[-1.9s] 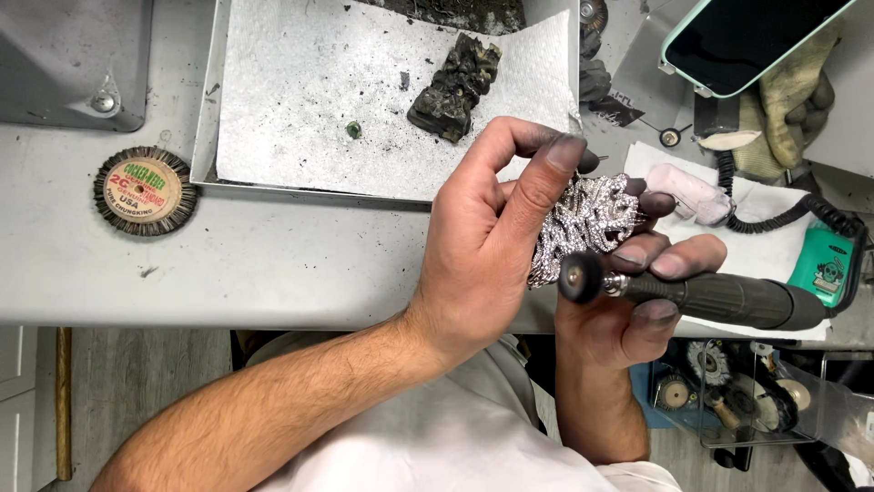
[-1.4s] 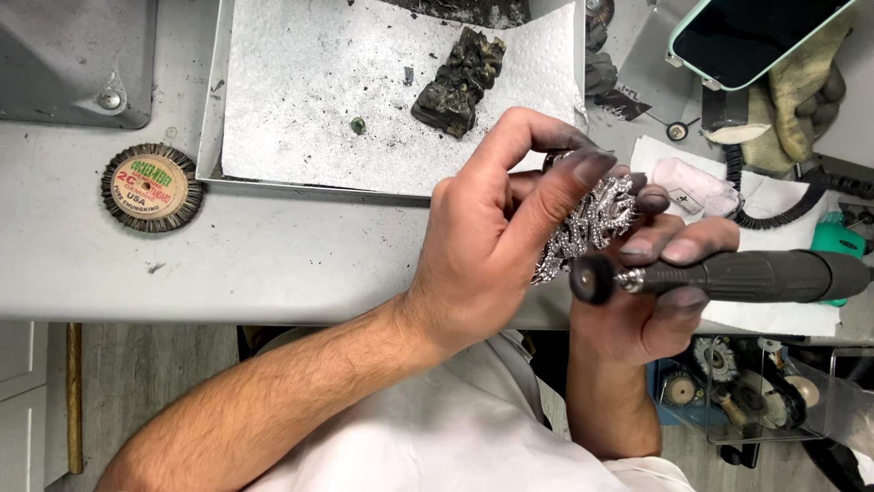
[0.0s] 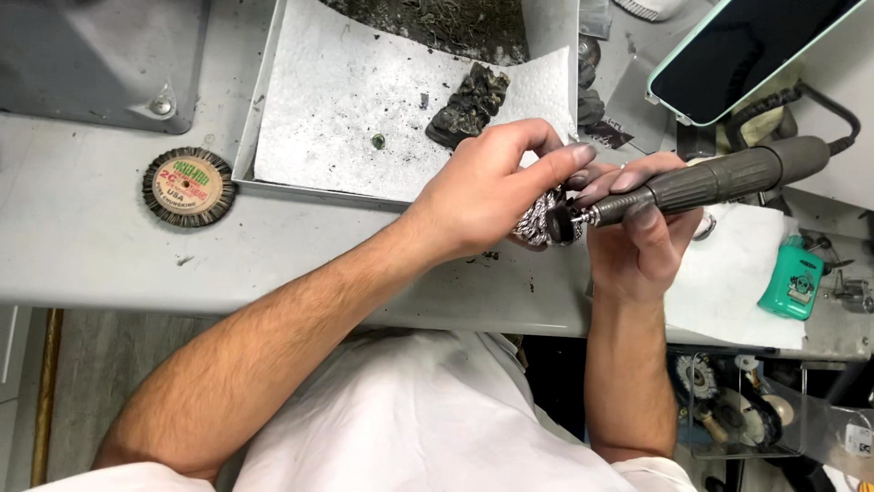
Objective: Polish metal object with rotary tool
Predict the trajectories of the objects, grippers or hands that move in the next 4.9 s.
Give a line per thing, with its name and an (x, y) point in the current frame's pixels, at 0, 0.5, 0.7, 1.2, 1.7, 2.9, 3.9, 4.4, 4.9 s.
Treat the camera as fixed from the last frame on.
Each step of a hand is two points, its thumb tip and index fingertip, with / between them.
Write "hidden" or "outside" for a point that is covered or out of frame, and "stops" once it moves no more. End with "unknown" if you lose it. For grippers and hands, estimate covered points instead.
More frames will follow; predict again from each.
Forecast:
ornate silver metal pendant: (544, 219) (544, 208) (541, 144) (559, 121) (550, 114) (481, 151) (641, 268) (644, 270) (648, 268)
dark gray rotary tool: (699, 184) (684, 183) (699, 236) (648, 217) (637, 217) (764, 284) (740, 307) stops
left hand: (583, 150)/(556, 186) (573, 135)/(557, 168) (518, 92)/(539, 102) (501, 76)/(529, 103) (500, 72)/(521, 96) (446, 97)/(468, 119) (686, 236)/(695, 199) (696, 231)/(700, 188) (698, 230)/(697, 191)
right hand: (637, 208)/(626, 187) (618, 203)/(612, 183) (669, 229)/(687, 198) (642, 211)/(627, 183) (637, 201)/(616, 177) (714, 240)/(753, 228) (709, 255)/(742, 268) (710, 255)/(746, 259) (705, 254)/(743, 259)

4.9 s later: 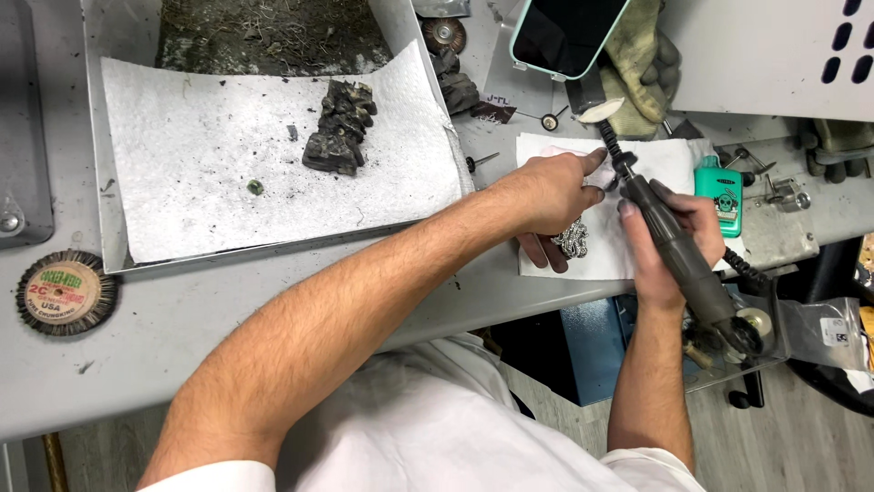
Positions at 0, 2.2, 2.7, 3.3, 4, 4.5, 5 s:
ornate silver metal pendant: (571, 238) (396, 199) (362, 211) (323, 213) (333, 212) stops
dark gray rotary tool: (676, 246) (509, 334) (527, 263) (485, 182) (492, 173) (492, 169) (494, 178)
left hand: (601, 191)/(598, 148) (346, 241)/(374, 175) (375, 283)/(340, 143) (376, 277)/(301, 180) (381, 271)/(308, 175) (381, 269)/(305, 173) (381, 267)/(298, 176)
right hand: (626, 207)/(662, 201) (529, 286)/(508, 296) (474, 230)/(515, 188) (500, 183)/(450, 173) (480, 174)/(442, 163) (467, 170)/(434, 172) (471, 181)/(438, 180)

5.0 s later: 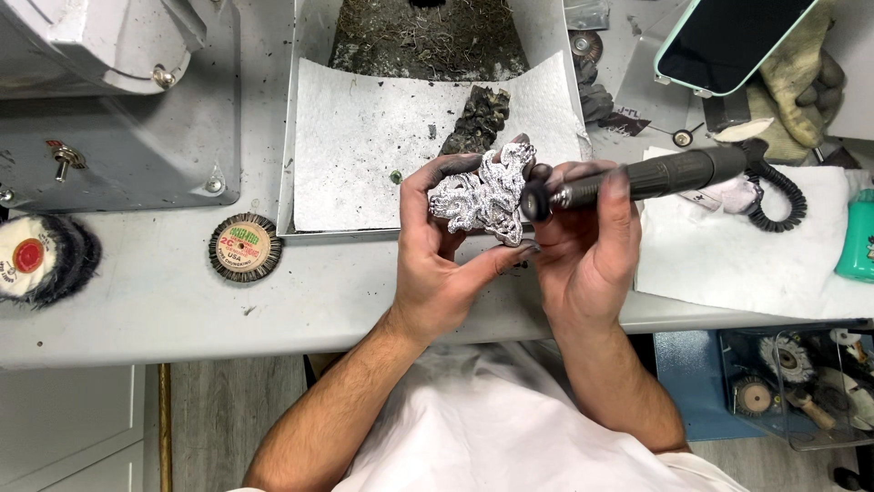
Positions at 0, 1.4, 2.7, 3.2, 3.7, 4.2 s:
left hand: (524, 249)/(459, 161) (524, 247)/(465, 161) (524, 251)/(477, 160) stops
right hand: (619, 180)/(580, 177) (618, 195)/(581, 184) (628, 179)/(591, 176) (641, 183)/(600, 173) (622, 178)/(584, 174) (619, 190)/(583, 176)

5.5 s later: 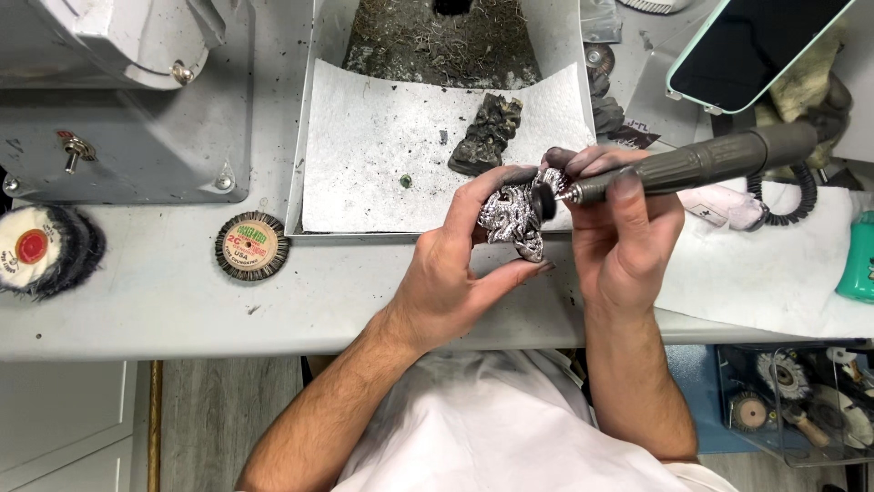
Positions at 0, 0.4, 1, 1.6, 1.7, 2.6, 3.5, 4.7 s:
dark gray rotary tool: (686, 167) (685, 169) (674, 184) (653, 203) (653, 206) (643, 224) (601, 304) (601, 310)
left hand: (540, 267)/(512, 170) (541, 267)/(515, 169) (543, 267)/(510, 163) (547, 269)/(515, 162) (547, 270)/(515, 161) (547, 269)/(516, 161) (536, 272)/(523, 175) (530, 280)/(527, 182)
right hand: (622, 178)/(597, 170) (617, 184)/(596, 172) (602, 201)/(577, 186) (600, 208)/(589, 177) (591, 212)/(584, 182) (575, 241)/(558, 211) (527, 252)/(562, 229) (529, 248)/(569, 231)

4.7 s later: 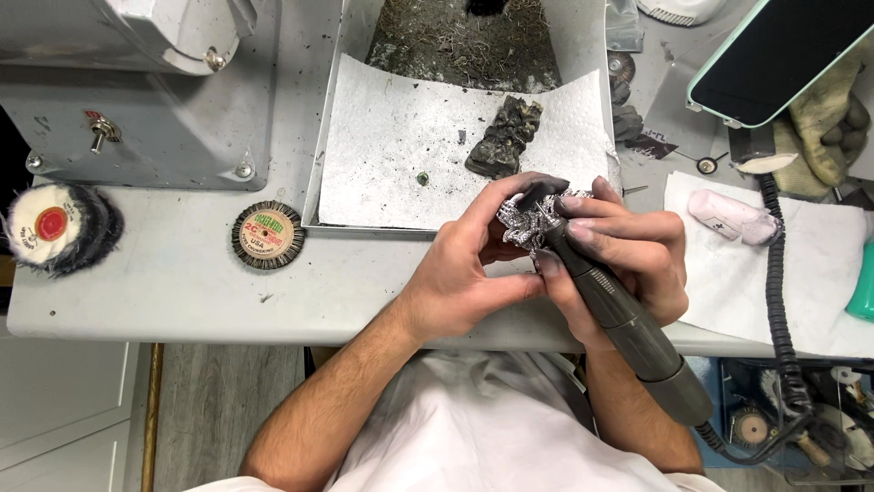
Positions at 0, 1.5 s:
dark gray rotary tool: (617, 314) (624, 338)
left hand: (545, 282)/(548, 184) (552, 266)/(534, 164)
right hand: (547, 249)/(589, 235) (559, 287)/(596, 264)

